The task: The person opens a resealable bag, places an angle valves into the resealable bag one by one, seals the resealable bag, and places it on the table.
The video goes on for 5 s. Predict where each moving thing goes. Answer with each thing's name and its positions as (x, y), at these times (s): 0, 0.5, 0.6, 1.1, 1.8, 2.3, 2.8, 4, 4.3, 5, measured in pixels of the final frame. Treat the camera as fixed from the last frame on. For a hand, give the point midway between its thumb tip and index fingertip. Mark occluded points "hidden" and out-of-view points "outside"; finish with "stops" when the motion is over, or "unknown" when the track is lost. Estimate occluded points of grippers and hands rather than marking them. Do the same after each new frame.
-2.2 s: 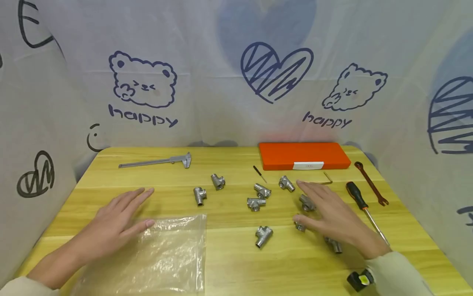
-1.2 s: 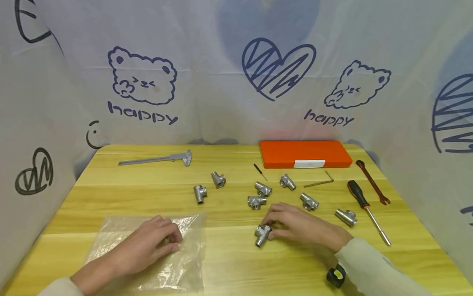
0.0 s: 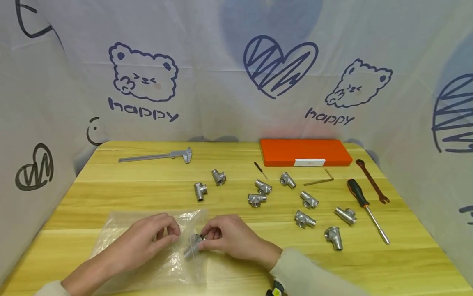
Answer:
silver angle valve: (194, 244) (144, 254) stops
silver angle valve: (256, 200) (256, 200) (256, 200) (255, 201) (246, 208) (200, 243) (169, 240) (169, 240) (169, 240) hidden
silver angle valve: (200, 191) (200, 191) (200, 191) (200, 191) (200, 191) (200, 191) (200, 191) (208, 186) (220, 205) hidden
right hand: (199, 237) (213, 220) (229, 207) (260, 199) (251, 209) (208, 237) (206, 209) (213, 185) (224, 202) unknown

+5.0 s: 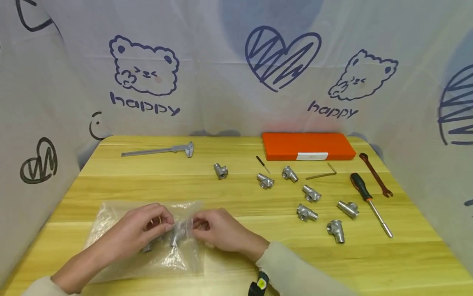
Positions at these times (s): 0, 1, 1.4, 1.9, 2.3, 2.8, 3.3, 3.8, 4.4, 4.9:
silver angle valve: (221, 171) (220, 171) (217, 181) (201, 229) (194, 229) (194, 230) (181, 235) hidden hidden hidden
silver angle valve: (265, 181) (265, 181) (265, 181) (265, 181) (265, 181) (265, 181) (265, 181) (265, 181) (264, 180) (240, 191)
left hand: (175, 223) (174, 223) (175, 222) (174, 222) (170, 222) (168, 221) (168, 220) stops

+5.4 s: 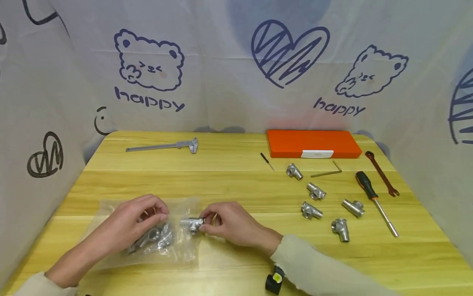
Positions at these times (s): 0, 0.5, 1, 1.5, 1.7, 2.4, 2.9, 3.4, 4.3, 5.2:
silver angle valve: (192, 224) (177, 220) hidden hidden hidden hidden hidden hidden hidden hidden
silver angle valve: (316, 191) (316, 191) (316, 191) (316, 191) (315, 191) (280, 179) (214, 207) (174, 223) hidden hidden
silver angle valve: (311, 210) (311, 210) (311, 210) (311, 210) (311, 210) (311, 210) (311, 210) (311, 210) (311, 210) (293, 200)
right hand: (200, 220) (178, 218) (233, 191) (311, 185) (314, 192) (282, 183) (221, 205) (182, 221) (284, 200) (295, 201)

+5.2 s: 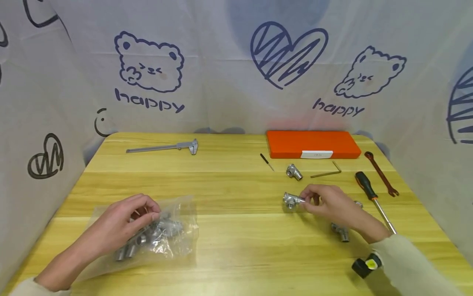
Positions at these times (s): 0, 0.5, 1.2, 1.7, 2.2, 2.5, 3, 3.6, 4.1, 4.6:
clear resealable plastic bag: (140, 234) (141, 233) (134, 232) (136, 233) (135, 232) (135, 233) (135, 232) (129, 233) stops
silver angle valve: (293, 201) (212, 216) (167, 233) (167, 233) (167, 233) (167, 233) (167, 233) hidden hidden hidden
silver angle valve: (294, 172) (294, 172) (294, 172) (294, 172) (294, 172) (292, 172) (241, 193) (166, 228) hidden hidden
left hand: (162, 212) (162, 211) (158, 209) (157, 209) (157, 208) (156, 209) stops
right hand: (295, 201) (221, 212) (185, 221) (272, 173) (295, 176) (294, 176) (247, 192) (178, 220) (190, 216) (297, 194)

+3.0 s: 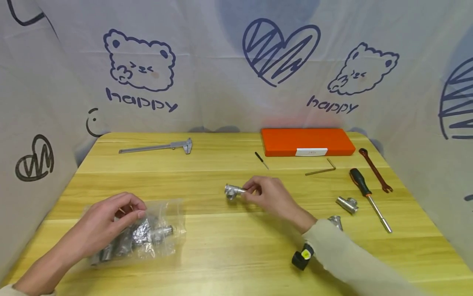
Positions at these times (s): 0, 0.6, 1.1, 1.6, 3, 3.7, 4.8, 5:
silver angle valve: (234, 192) (159, 228) hidden hidden hidden hidden hidden hidden
silver angle valve: (347, 205) (347, 205) (347, 205) hidden (334, 193) (206, 201) hidden hidden
right hand: (242, 191) (171, 220) (184, 216) (291, 192) (334, 198) (218, 204) (220, 201) (258, 194)

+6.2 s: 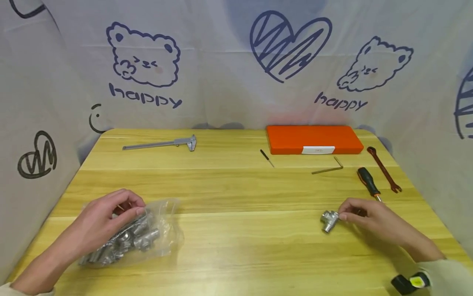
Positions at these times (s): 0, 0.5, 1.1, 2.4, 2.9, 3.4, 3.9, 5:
clear resealable plastic bag: (127, 234) (126, 235) (125, 235) (127, 240) (161, 220) (212, 188) (217, 193) (217, 194)
silver angle valve: (330, 220) (248, 206) (158, 238) hidden hidden hidden hidden hidden
left hand: (148, 206) (146, 207) (147, 208) (161, 202) (162, 175) (175, 165) (179, 169) (184, 167)
right hand: (331, 212) (255, 201) (169, 227) (168, 257) (215, 207) (248, 159) (257, 158) (192, 167)

